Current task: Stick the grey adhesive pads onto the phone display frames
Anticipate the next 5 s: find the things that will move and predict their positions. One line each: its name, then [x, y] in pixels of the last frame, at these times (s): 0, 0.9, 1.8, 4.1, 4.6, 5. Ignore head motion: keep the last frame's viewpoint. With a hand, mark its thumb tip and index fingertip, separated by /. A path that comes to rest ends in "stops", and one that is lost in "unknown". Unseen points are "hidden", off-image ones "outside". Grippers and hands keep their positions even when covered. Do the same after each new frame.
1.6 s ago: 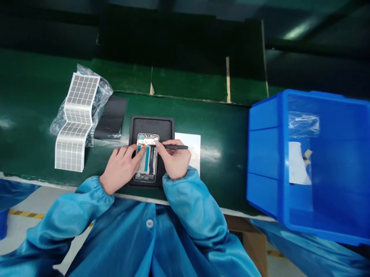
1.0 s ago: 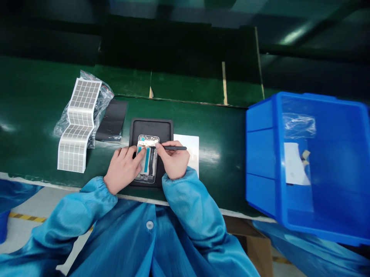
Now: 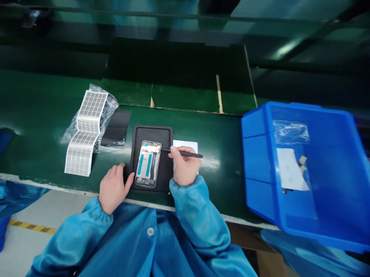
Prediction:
black tray with phone display frame: [151, 158] [37, 113] [40, 118] stops
long grey adhesive pad sheets with clear plastic bag: [87, 131] [87, 131] [66, 133] hidden hidden hidden
small white sheet of grey adhesive pads: [186, 158] [186, 158] [185, 163] [227, 187] stops
left hand: [132, 172]/[126, 164] [15, 121]/[16, 123] [70, 123]/[68, 120] unknown
right hand: [171, 146]/[175, 149] [181, 149]/[183, 146] [178, 157]/[178, 152] unknown

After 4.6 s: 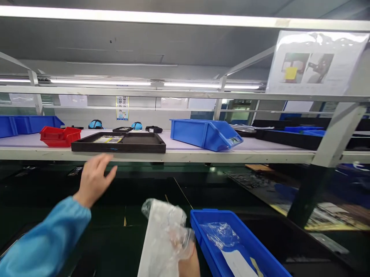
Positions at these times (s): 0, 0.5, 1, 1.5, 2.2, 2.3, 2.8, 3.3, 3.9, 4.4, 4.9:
black tweezers: hidden hidden hidden hidden [153, 262] [164, 251] [173, 252] [168, 253] [166, 235] [166, 235] [163, 234]
long grey adhesive pad sheets with clear plastic bag: hidden [190, 150] [174, 139] [158, 155] stops
black film sheet: [86, 259] [86, 259] [86, 259] [86, 256] [104, 266] stops
small white sheet of grey adhesive pads: [154, 269] [154, 269] [154, 269] [154, 269] outside outside outside [140, 275] outside stops
left hand: [117, 172]/[115, 163] [113, 147]/[109, 142] [108, 227]/[113, 220] [77, 264]/[68, 262] outside/[82, 273] [93, 264]/[87, 261] outside/[136, 268] outside outside/[141, 269] stops

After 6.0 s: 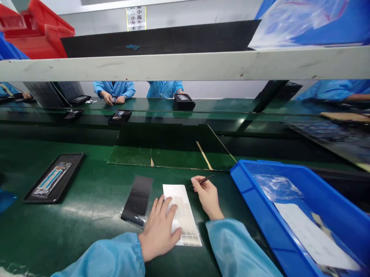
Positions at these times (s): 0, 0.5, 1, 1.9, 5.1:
left hand: [181, 230]/[177, 207] [180, 230]/[177, 207] [181, 230]/[177, 207] [181, 230]/[178, 208] [143, 129]/[144, 134]

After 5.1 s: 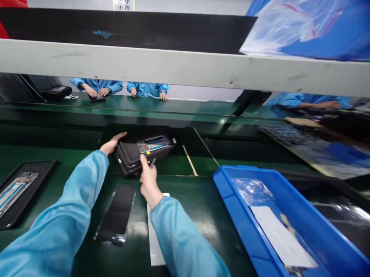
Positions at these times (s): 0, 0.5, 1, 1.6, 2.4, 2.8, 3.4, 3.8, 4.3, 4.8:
black film sheet: [117, 214] [117, 214] [117, 214] [117, 214] [117, 214] [117, 214] [113, 213] [80, 203] [76, 206] [76, 206]
white-labelled black tray with phone display frame: [148, 145] [148, 146] [140, 144] [208, 217] [226, 233] [226, 234] [219, 229] [219, 227] [231, 237] [119, 230]
stack of black trays with phone display frames: [146, 157] [147, 157] [140, 156] [194, 217] [210, 234] [210, 229] stops
left hand: [126, 132]/[127, 136] [116, 148]/[119, 156] [114, 142]/[118, 146] [176, 154]/[172, 167] [198, 179]/[195, 179] [185, 206]/[179, 208] [149, 239]/[148, 213] [91, 221]/[92, 200] [214, 268]/[194, 223] [93, 252]/[95, 221]

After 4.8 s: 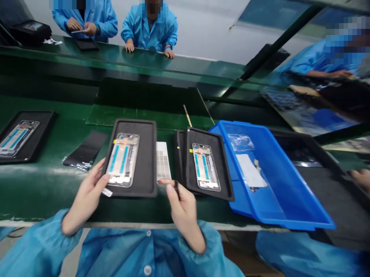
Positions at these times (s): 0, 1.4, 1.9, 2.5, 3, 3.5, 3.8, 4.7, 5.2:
black tweezers: [176, 189] hidden hidden [159, 120] [165, 160] [169, 160] [188, 158] [155, 150] [135, 156]
black film sheet: [86, 151] [86, 151] [86, 151] [89, 144] [92, 139] [94, 140] [91, 151] [98, 156] [102, 155]
white-labelled black tray with phone display frame: [131, 158] [124, 164] stops
stack of black trays with phone display frames: [203, 164] [201, 161] [205, 161] [140, 108] stops
left hand: [110, 173]/[107, 158] [195, 177]/[180, 169] unknown

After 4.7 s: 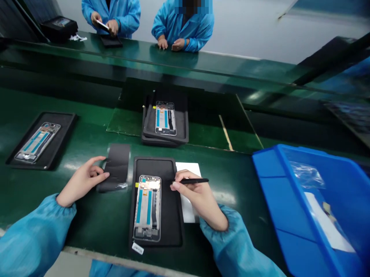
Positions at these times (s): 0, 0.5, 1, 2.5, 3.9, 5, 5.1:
black tweezers: [191, 181] [165, 187] [144, 200] [153, 208] stops
black film sheet: [115, 168] [119, 168] [111, 179] [115, 182] stops
left hand: [110, 173]/[105, 158] [111, 177]/[107, 170] [97, 184]/[97, 179] [116, 199]/[118, 182] [118, 198]/[118, 179] [119, 198]/[118, 178] [118, 194]/[117, 176]
right hand: [175, 183]/[177, 180] [152, 191]/[153, 183] [126, 199]/[128, 196] [135, 206]/[135, 201] stops

